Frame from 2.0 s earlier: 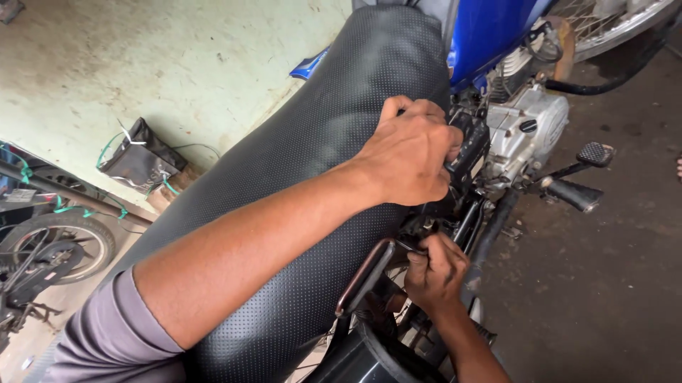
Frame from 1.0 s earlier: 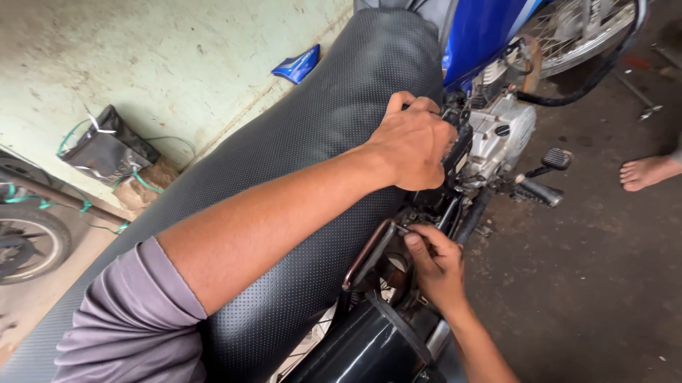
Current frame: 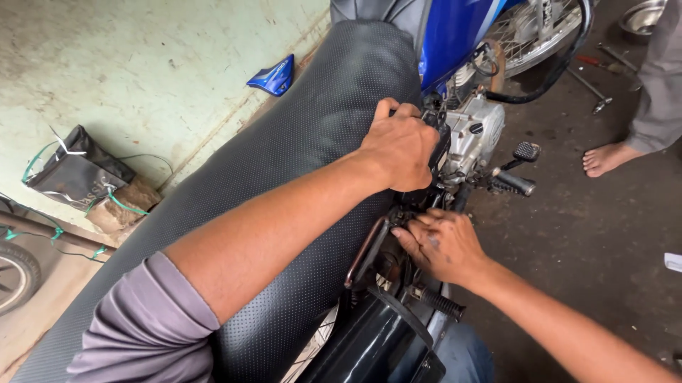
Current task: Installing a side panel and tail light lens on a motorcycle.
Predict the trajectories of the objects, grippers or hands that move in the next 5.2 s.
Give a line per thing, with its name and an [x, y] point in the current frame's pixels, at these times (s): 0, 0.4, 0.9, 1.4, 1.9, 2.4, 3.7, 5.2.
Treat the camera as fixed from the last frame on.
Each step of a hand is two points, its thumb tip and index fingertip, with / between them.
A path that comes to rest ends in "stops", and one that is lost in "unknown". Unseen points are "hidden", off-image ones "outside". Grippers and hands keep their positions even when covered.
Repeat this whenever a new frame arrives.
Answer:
black Allen key: [446, 271] [500, 321] outside hidden outside [18, 311] hidden hidden
blue motorcycle side panel: [274, 78] [274, 78] [274, 78] [274, 78] [274, 78] [274, 78] [274, 78] [267, 8]
left hand: [417, 172]/[418, 154] [424, 161]/[430, 145] [491, 194]/[483, 218] outside outside outside outside [185, 21]/[186, 24]
right hand: [397, 233]/[418, 236] [416, 235]/[429, 229] outside unknown

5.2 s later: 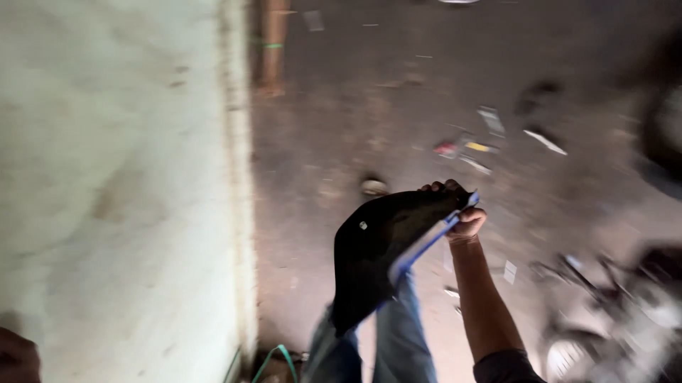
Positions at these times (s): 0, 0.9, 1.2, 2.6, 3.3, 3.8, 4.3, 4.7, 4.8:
blue motorcycle side panel: [389, 247] outside outside outside outside outside outside outside outside
left hand: [49, 294]/[28, 277] outside outside outside outside outside outside outside outside
right hand: [457, 218]/[439, 190] outside outside outside outside outside outside outside outside

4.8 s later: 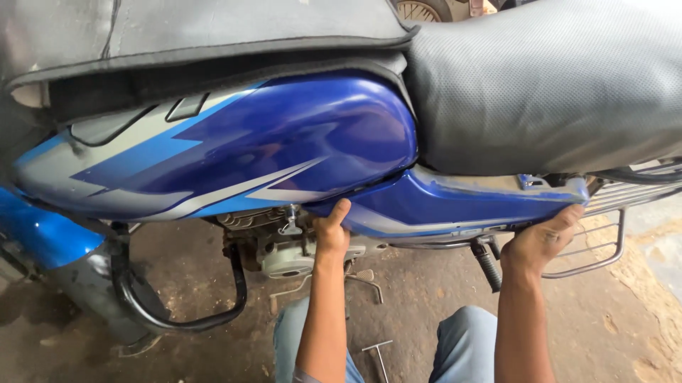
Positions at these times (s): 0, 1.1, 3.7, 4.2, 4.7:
keys with red and white fob: outside outside outside [223, 85] [368, 145]
right hand: [583, 214]/[553, 190] [577, 201]/[555, 188] [408, 160]/[439, 141] [410, 170]/[440, 146] [407, 171]/[437, 148]

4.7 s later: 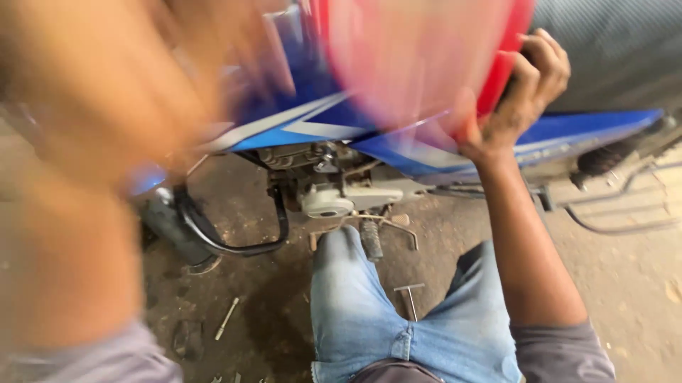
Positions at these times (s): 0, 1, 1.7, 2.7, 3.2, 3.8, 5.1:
keys with red and white fob: [416, 64] [444, 225] [472, 197] [437, 208] [454, 250] hidden hidden
left hand: [275, 91]/[269, 70] [445, 240]/[454, 230] [435, 191]/[415, 173] [430, 186]/[413, 175] [427, 195]/[413, 188] outside outside
right hand: [462, 87]/[505, 55] [450, 244]/[463, 230] [470, 207]/[477, 206] [460, 197]/[463, 207] [451, 255]/[456, 254] unknown

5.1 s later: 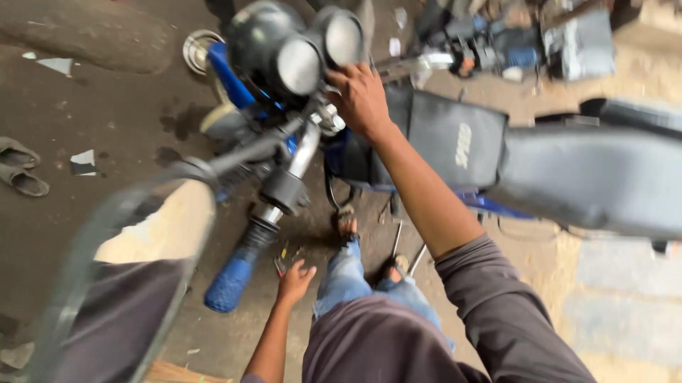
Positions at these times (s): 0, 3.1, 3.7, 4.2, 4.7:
left hand: [315, 269]/[302, 260] outside outside outside outside
right hand: [328, 95]/[327, 74] outside outside outside outside

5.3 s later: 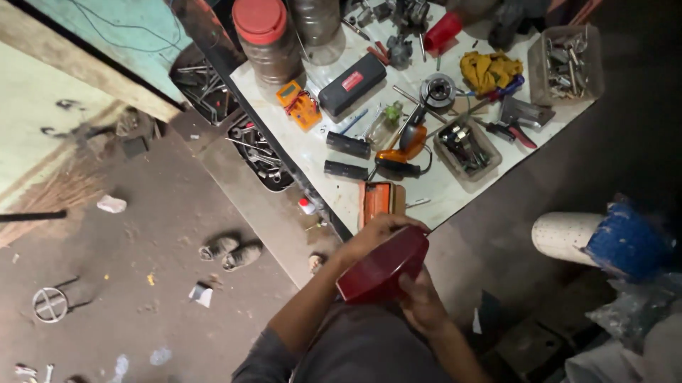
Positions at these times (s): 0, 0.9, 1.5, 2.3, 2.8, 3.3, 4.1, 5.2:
red tail light lens: [384, 266] [394, 166] [398, 140] [375, 143] [391, 185] [388, 227] [403, 233] outside
screwdriver with blue and red handle: [492, 97] [492, 97] [492, 97] [492, 97] [492, 97] [495, 93] [516, 27] outside
left hand: [411, 233]/[423, 226] [363, 196]/[362, 186] [375, 162]/[369, 160] [342, 172]/[345, 164] [358, 220]/[353, 206] [362, 266]/[356, 248] [371, 264]/[362, 242] outside
right hand: [404, 273]/[395, 248] [430, 127]/[426, 120] [402, 123]/[404, 118] [506, 76]/[500, 77] [478, 101]/[486, 105] [466, 105]/[479, 106] [504, 36]/[502, 49] outside

